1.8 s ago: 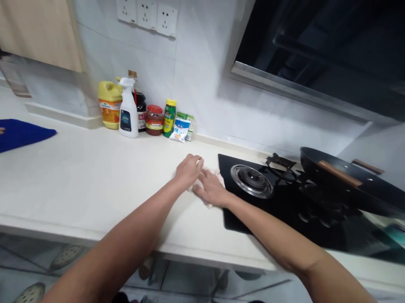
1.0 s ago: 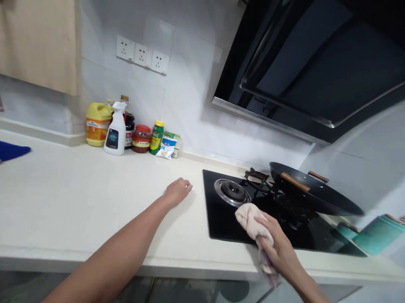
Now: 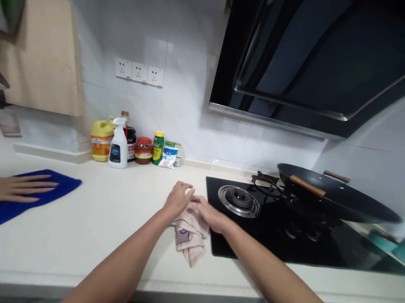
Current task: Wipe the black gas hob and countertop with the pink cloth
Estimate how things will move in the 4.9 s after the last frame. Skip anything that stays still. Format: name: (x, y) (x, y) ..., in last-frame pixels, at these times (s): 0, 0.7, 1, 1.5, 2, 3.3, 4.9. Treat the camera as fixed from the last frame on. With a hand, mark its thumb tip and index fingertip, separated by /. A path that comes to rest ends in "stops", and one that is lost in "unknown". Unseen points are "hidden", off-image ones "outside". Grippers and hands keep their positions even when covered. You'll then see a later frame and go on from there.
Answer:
pink cloth: (191, 229) (184, 232) (191, 195) (190, 177) (148, 185) (166, 255) (150, 259)
left hand: (193, 190)/(194, 188) (198, 234)/(201, 219) (202, 191)/(201, 188) (199, 175)/(195, 170) (157, 183)/(154, 176) (173, 259)/(181, 234) (160, 258)/(168, 234)

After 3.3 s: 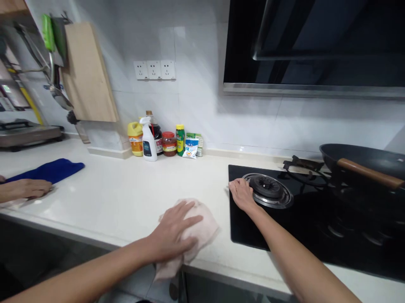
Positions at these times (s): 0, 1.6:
pink cloth: (187, 233) (175, 235)
left hand: (194, 237)/(201, 218) (183, 235)/(189, 216)
right hand: (231, 184)/(229, 187) (243, 175)/(239, 181)

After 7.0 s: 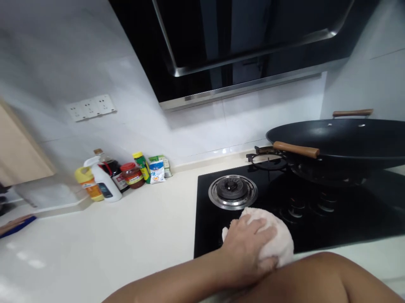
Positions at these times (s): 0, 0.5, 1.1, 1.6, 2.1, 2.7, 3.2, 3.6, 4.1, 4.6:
pink cloth: (266, 237) (198, 211) (181, 261) (180, 288) (248, 200) (197, 250) (242, 235) (264, 188) (250, 172) (213, 179)
left hand: (276, 264)/(277, 229) (197, 217)/(196, 201) (189, 213)/(197, 207) (184, 211)/(189, 206) (188, 216)/(192, 216) (188, 216)/(192, 216) (189, 218)/(192, 220) (190, 221)/(193, 222) (187, 230)/(194, 228) (187, 232)/(193, 229)

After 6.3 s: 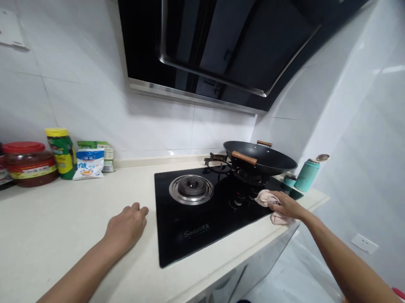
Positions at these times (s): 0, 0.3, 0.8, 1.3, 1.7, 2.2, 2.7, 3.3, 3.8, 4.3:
pink cloth: hidden (268, 193) (220, 181) (223, 194) (225, 200) (236, 188) (236, 187) (218, 195) (213, 202) (238, 186)

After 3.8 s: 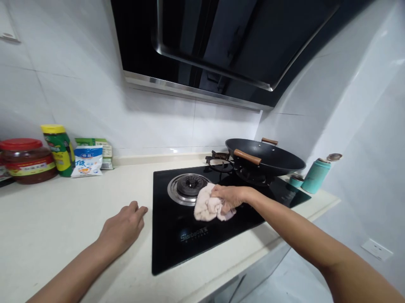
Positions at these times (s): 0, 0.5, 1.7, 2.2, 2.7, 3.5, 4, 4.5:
pink cloth: (212, 204) (240, 186) (270, 197) (271, 228) (224, 222) (241, 186) (261, 188) hidden
right hand: (224, 217)/(212, 204) (249, 196)/(244, 191) (262, 191)/(266, 194) (258, 216)/(266, 219) (210, 211)/(218, 209) (248, 189)/(243, 184) (266, 191)/(265, 190) unknown

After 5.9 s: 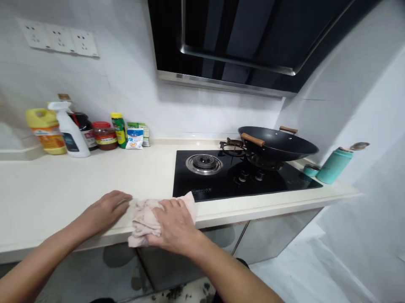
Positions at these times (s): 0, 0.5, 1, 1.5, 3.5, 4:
pink cloth: (158, 219) (263, 205) (166, 220) (169, 205) outside (162, 232)
left hand: (128, 204)/(132, 200) (93, 213)/(95, 212) (92, 216)/(96, 214) (86, 218)/(93, 216) outside (180, 242)/(187, 219)
right hand: (146, 240)/(156, 215) (260, 201)/(267, 199) (155, 236)/(164, 213) (181, 196)/(184, 182) (235, 194)/(233, 190) (235, 194)/(233, 190)

